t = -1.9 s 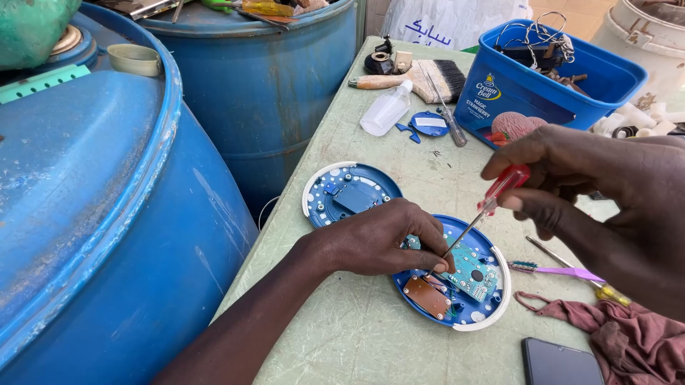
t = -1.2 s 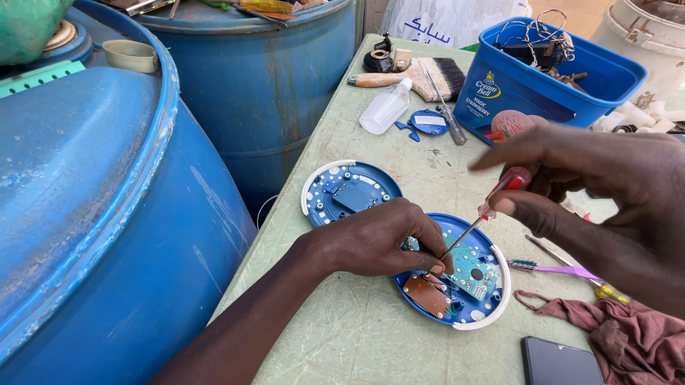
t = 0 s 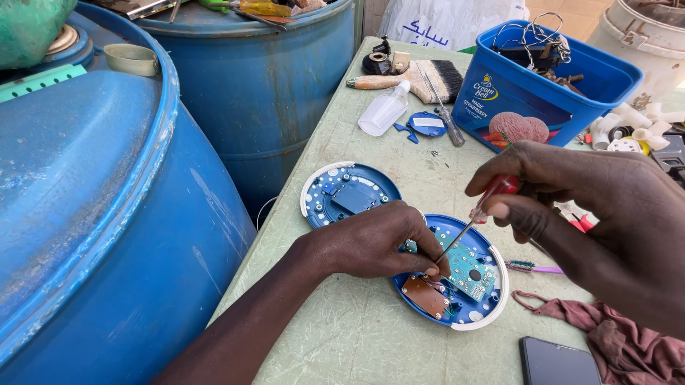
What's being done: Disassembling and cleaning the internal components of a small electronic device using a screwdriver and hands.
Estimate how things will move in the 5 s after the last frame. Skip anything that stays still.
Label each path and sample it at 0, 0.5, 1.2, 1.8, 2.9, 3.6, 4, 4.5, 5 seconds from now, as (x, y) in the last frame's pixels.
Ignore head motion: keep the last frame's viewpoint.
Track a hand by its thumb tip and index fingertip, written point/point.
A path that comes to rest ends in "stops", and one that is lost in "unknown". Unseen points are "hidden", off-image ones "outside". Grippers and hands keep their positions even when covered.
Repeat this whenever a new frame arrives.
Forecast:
red-handled screwdriver: (474, 218) (468, 217) (471, 219) (472, 218) (651, 225) (573, 213) (557, 222) (555, 227) (554, 229)
left hand: (435, 267)/(450, 277) (433, 267)/(444, 278) (434, 284)/(441, 285) (433, 281)/(440, 282) (356, 144)/(358, 140) (341, 160)/(338, 170) (344, 171)/(343, 173) (342, 167)/(339, 173) (340, 159)/(339, 169)
right hand: (482, 203)/(476, 210) (469, 195)/(477, 211) (476, 202)/(478, 206) (472, 198)/(483, 208) outside/(669, 194) (602, 228)/(603, 220) (581, 247)/(582, 232) (575, 241)/(574, 239) (574, 242)/(573, 238)

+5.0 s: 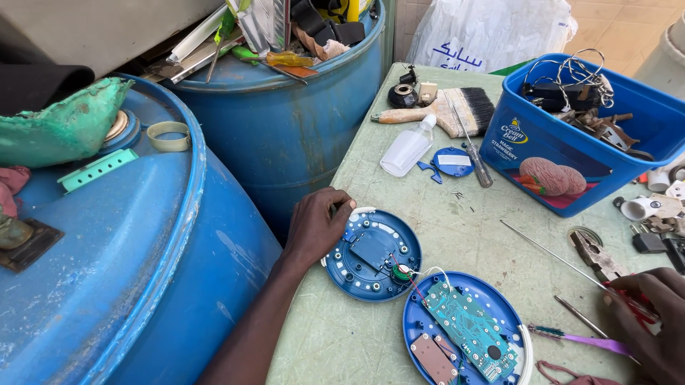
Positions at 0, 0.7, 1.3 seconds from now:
left hand: (355, 203)/(354, 211) (349, 203)/(354, 204) (345, 209)/(347, 198)

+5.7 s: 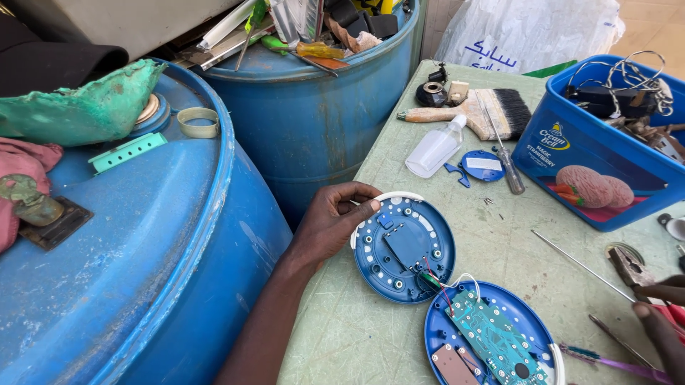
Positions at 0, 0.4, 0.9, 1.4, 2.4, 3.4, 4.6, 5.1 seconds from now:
round blue casing half with battery compartment: (404, 247) (404, 248) (399, 242) (403, 242) (406, 248) (417, 242) (461, 222) (463, 225)
left hand: (381, 203)/(388, 197) (381, 202)/(387, 198) (377, 193)/(382, 189) (379, 194)/(384, 193) (381, 197)/(387, 197) (390, 192)/(396, 186) (445, 282)/(451, 250) (464, 272)/(460, 247)

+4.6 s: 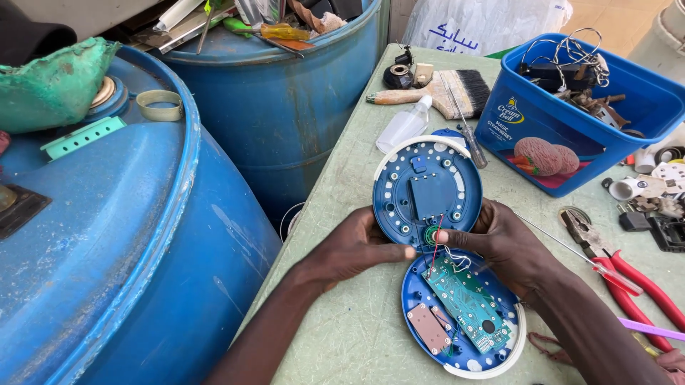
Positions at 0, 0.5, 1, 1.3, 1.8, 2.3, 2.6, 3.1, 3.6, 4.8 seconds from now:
round blue casing half with battery compartment: (427, 194) (429, 196) (426, 198) (428, 198) (425, 199) (429, 198) (432, 201) (438, 202) (441, 207) (447, 209)
left hand: (414, 249)/(419, 220) (431, 239)/(428, 218) (432, 239)/(427, 220) (437, 240)/(433, 219) (434, 240)/(427, 213) (433, 239)/(429, 214) (427, 240)/(423, 218) (428, 239)/(427, 216) (439, 240)/(428, 210) (443, 240)/(434, 214)
right hand: (428, 243)/(430, 219) (432, 241)/(433, 214) (437, 239)/(441, 203) (436, 237)/(442, 199) (437, 240)/(443, 201) (440, 240)/(445, 199) (445, 239)/(452, 200) (457, 233)/(458, 194) (491, 237)/(485, 209) (501, 264)/(480, 227)

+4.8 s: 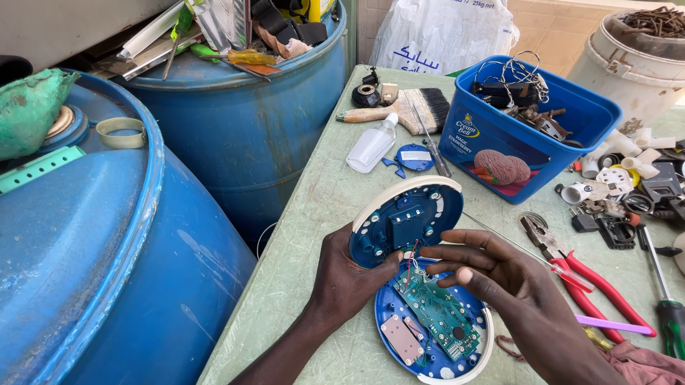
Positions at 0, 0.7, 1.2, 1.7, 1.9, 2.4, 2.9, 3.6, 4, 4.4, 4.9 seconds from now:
left hand: (404, 251)/(396, 226) (404, 252)/(377, 221) (403, 253)/(384, 224) (405, 254)/(397, 228) (404, 255)/(398, 230) (407, 256)/(403, 235) (406, 257)/(401, 230) stops
right hand: (457, 271)/(439, 236) (470, 260)/(456, 230) (479, 257)/(462, 229) (487, 258)/(468, 229) (486, 257)/(467, 230) (487, 259)/(472, 230) (487, 260)/(470, 230) (487, 257)/(470, 229) (486, 256)/(470, 229) (484, 257)/(470, 230) (479, 259)/(470, 232)

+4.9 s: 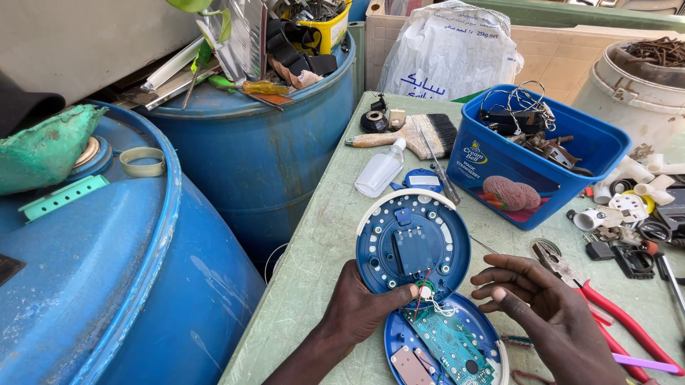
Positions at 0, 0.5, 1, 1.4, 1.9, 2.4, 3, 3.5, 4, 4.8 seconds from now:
round blue casing half with battery compartment: (413, 246) (412, 246) (414, 247) (412, 246) (402, 241) (399, 239) (400, 239) (401, 240) (404, 242) (413, 246)
left hand: (417, 288)/(412, 255) (418, 288)/(411, 255) (419, 289)/(414, 259) (419, 290)/(413, 256) (416, 282)/(405, 248) (412, 279)/(396, 243) (413, 280)/(400, 244) (414, 282)/(402, 248) stops

